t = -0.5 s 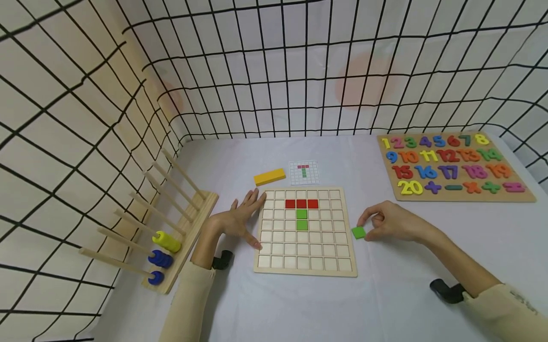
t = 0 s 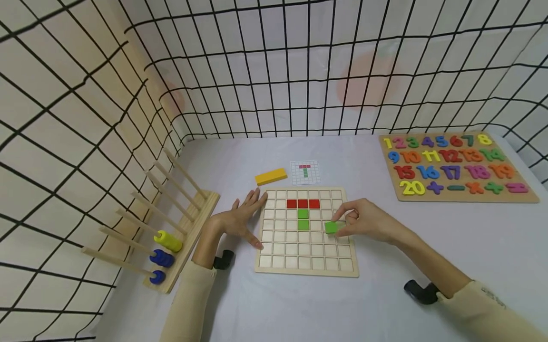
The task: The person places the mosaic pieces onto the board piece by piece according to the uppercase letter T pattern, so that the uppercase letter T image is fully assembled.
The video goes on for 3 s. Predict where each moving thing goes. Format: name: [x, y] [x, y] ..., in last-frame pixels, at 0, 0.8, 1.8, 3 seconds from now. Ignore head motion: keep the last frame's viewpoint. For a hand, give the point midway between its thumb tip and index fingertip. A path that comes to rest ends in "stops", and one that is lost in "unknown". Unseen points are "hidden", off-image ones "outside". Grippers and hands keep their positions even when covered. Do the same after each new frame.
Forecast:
green square mosaic tile: [331, 228] [305, 237] stops
right hand: [337, 228] [311, 239] stops

